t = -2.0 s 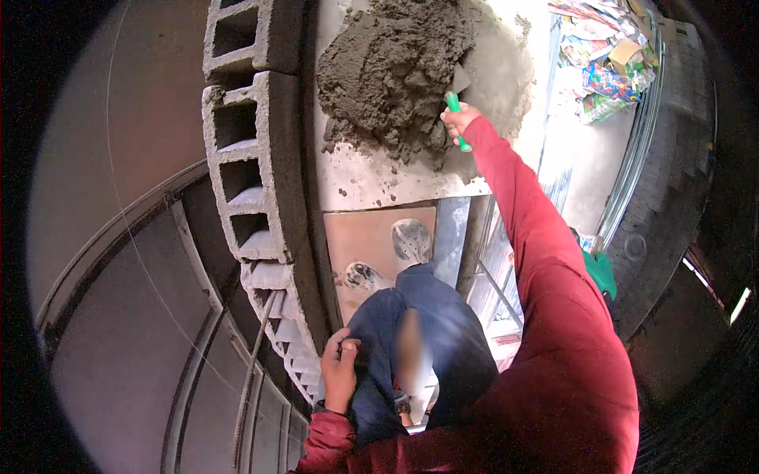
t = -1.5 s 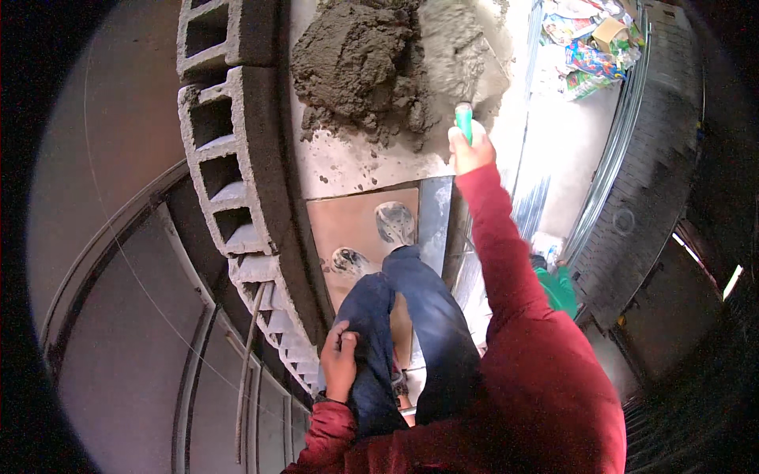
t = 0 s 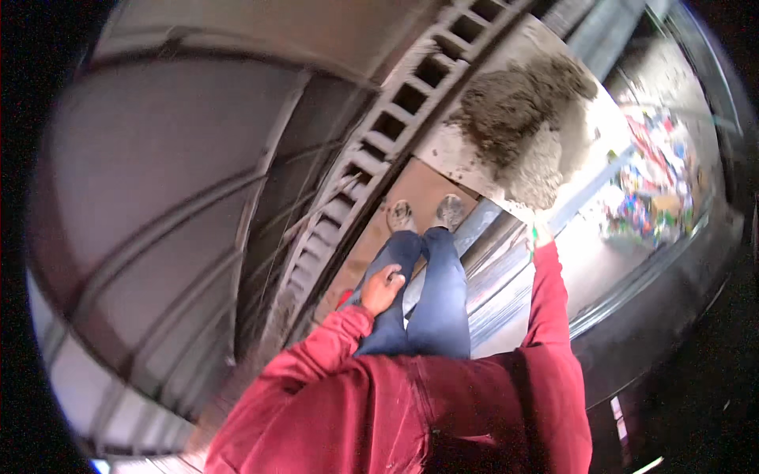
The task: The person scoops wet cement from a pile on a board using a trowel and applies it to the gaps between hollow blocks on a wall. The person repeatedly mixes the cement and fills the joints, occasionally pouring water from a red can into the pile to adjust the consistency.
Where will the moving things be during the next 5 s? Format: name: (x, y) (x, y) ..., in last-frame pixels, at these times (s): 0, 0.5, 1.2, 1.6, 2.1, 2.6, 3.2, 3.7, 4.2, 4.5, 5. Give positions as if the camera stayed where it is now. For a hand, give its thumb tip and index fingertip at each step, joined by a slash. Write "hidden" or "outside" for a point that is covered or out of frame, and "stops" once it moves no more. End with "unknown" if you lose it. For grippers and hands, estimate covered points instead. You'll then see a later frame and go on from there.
green-handled trowel: (535, 204) (477, 223) (307, 270) (313, 259) (326, 261) (308, 264) (320, 282) (292, 284) (312, 287) (311, 310) (338, 288)
left hand: (401, 277)/(397, 267) (375, 311)/(362, 306) (381, 328)/(376, 326) (382, 330)/(380, 328) (383, 329)/(381, 327) (383, 330)/(381, 328) (384, 332)/(382, 331) (383, 331)/(383, 331) (380, 330)/(377, 327) (391, 332)/(386, 329) (387, 331)/(377, 327)
right hand: (539, 216)/(531, 222) (501, 244)/(506, 247) (318, 270)/(318, 258) (331, 266)/(325, 257) (351, 276)/(351, 267) (325, 272)/(317, 263) (334, 289)/(327, 277) (301, 287)/(302, 274) (330, 294)/(332, 289) (321, 310)/(330, 315) (354, 290)/(361, 302)

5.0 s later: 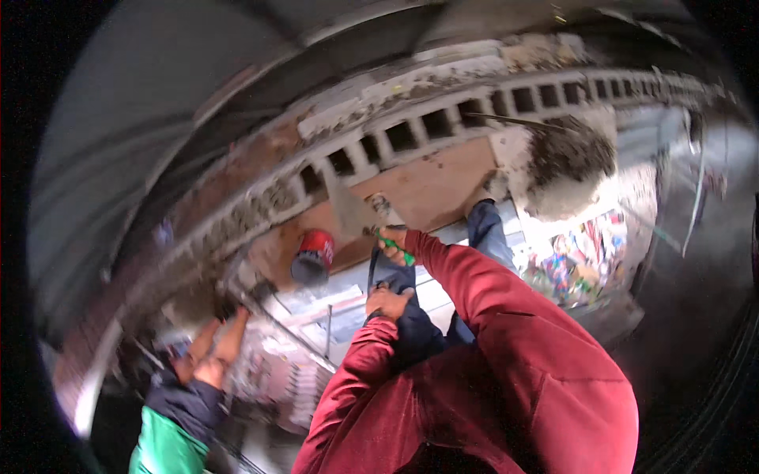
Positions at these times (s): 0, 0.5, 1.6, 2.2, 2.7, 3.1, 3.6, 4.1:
green-handled trowel: (357, 218) (504, 197) (577, 172) (575, 175) (585, 177) (573, 203) (507, 201) (357, 170)
left hand: (410, 292)/(382, 284) (446, 230)/(430, 202) (542, 267)/(536, 251) (542, 264)/(540, 247) (551, 269)/(548, 248) (543, 271)/(529, 248) (401, 295)/(373, 272) (397, 301)/(365, 285)
right hand: (381, 229)/(383, 247) (497, 227)/(497, 233) (563, 173)/(565, 176) (561, 174)/(563, 177) (571, 188)/(572, 189) (566, 231)/(568, 236) (525, 241)/(527, 235) (402, 188)/(396, 173)

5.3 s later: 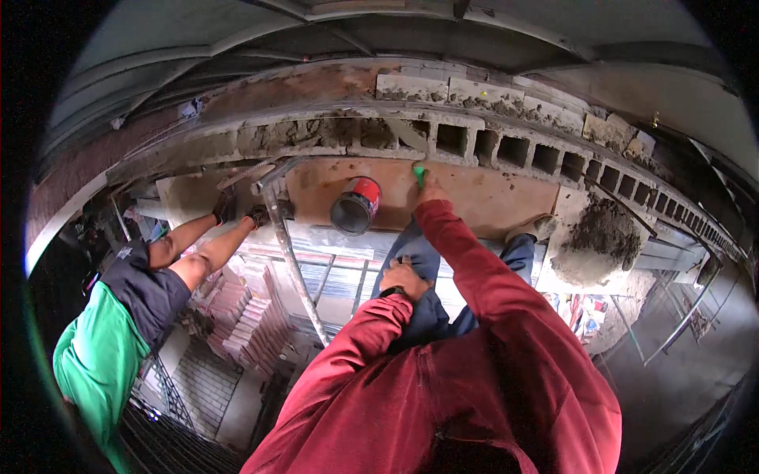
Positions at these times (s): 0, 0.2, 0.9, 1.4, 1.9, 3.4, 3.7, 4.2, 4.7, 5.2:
green-handled trowel: (412, 140) (404, 142) (409, 184) (530, 230) (566, 276) (552, 278) (591, 245) (589, 255) (574, 248) (598, 265)
left hand: (430, 283)/(403, 259) (426, 283)/(401, 259) (420, 284)/(395, 259) (448, 249)/(441, 213) (567, 286)/(567, 262) (559, 323)/(561, 306) (553, 316)/(555, 306) (555, 317)/(559, 309) (554, 313)/(555, 302) (555, 322)/(558, 307)
right hand: (417, 186)/(428, 172) (407, 178)/(416, 167) (421, 214)/(415, 226) (519, 263)/(518, 269) (554, 277)/(546, 280) (541, 274)/(538, 275) (584, 240)/(583, 243) (576, 256)/(572, 262) (563, 248)/(558, 250) (585, 268)/(583, 270)

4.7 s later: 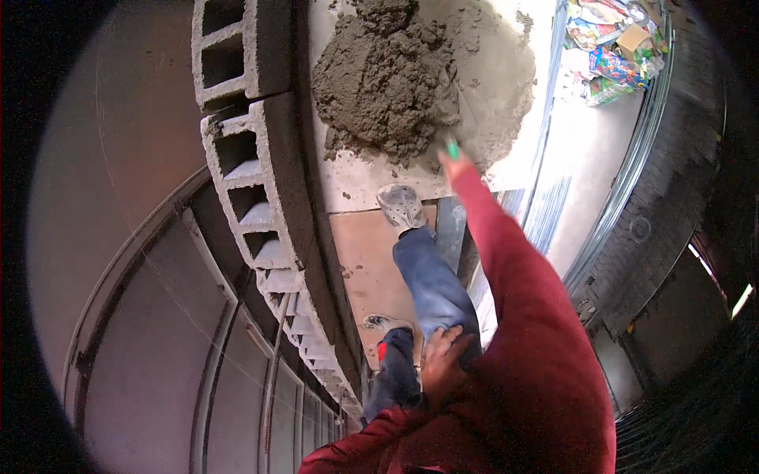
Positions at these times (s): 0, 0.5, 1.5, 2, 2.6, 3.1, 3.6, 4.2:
green-handled trowel: (446, 123) (457, 112) (329, 334) (309, 334) (367, 320) (363, 323) (353, 347) (343, 363)
left hand: (471, 357)/(465, 336) (488, 357)/(475, 335) (405, 396)/(383, 390) (403, 402)/(389, 394) (402, 401)/(388, 393) (401, 405)/(389, 396) (405, 400)/(390, 392) (408, 402)/(397, 393)
right hand: (443, 161)/(450, 163) (461, 162)/(467, 158) (357, 338)/(349, 326) (333, 335)/(325, 327) (396, 338)/(402, 330) (395, 342)/(399, 334) (388, 363)/(388, 356) (374, 377)/(366, 365)

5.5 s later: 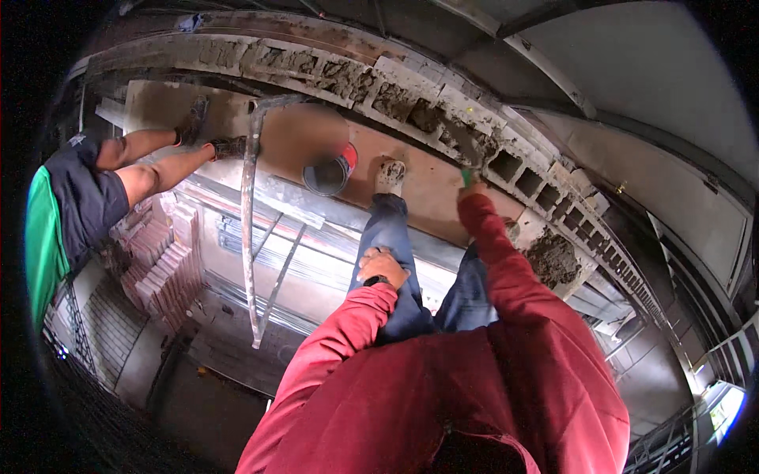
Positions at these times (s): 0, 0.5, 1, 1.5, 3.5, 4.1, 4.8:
green-handled trowel: (466, 150) (439, 150) (467, 235) (503, 195) (514, 296) (514, 297) (505, 290)
red epoxy primer can: (331, 169) (331, 169) (325, 175) (334, 191) (557, 280) (571, 295) (555, 302)
left hand: (404, 276)/(381, 254) (391, 265)/(367, 249) (336, 209)/(326, 199) (334, 221)/(323, 219) (552, 295)/(553, 284) (567, 297)/(566, 297) (550, 310)/(553, 304)
right hand: (459, 195)/(469, 183) (443, 195)/(450, 181) (462, 280)/(464, 276) (505, 242)/(512, 221) (509, 300)/(506, 295) (513, 300)/(510, 295) (508, 297)/(506, 285)

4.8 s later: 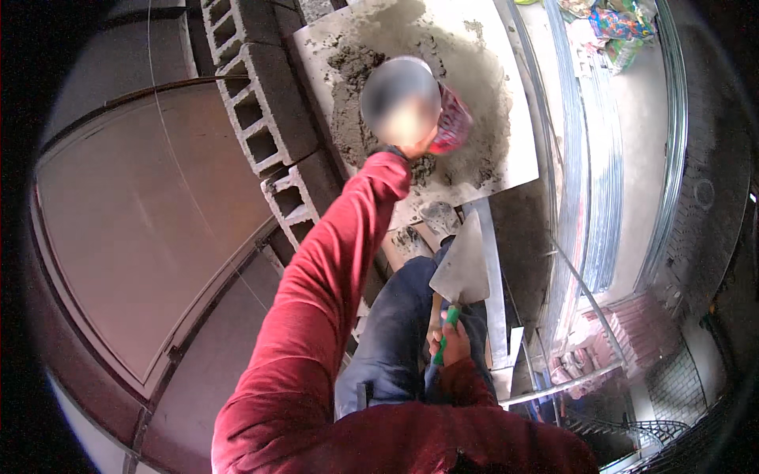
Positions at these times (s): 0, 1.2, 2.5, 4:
green-handled trowel: (460, 275) (463, 279) (468, 272) (424, 93)
red epoxy primer can: (415, 109) (444, 151) (416, 67) (372, 26)
left hand: (438, 110)/(421, 110) (442, 137)/(430, 138) (430, 52)/(413, 52) (435, 245)/(426, 234)
right hand: (450, 322)/(442, 316) (456, 324)/(448, 316) (466, 321)/(455, 312) (448, 113)/(452, 103)

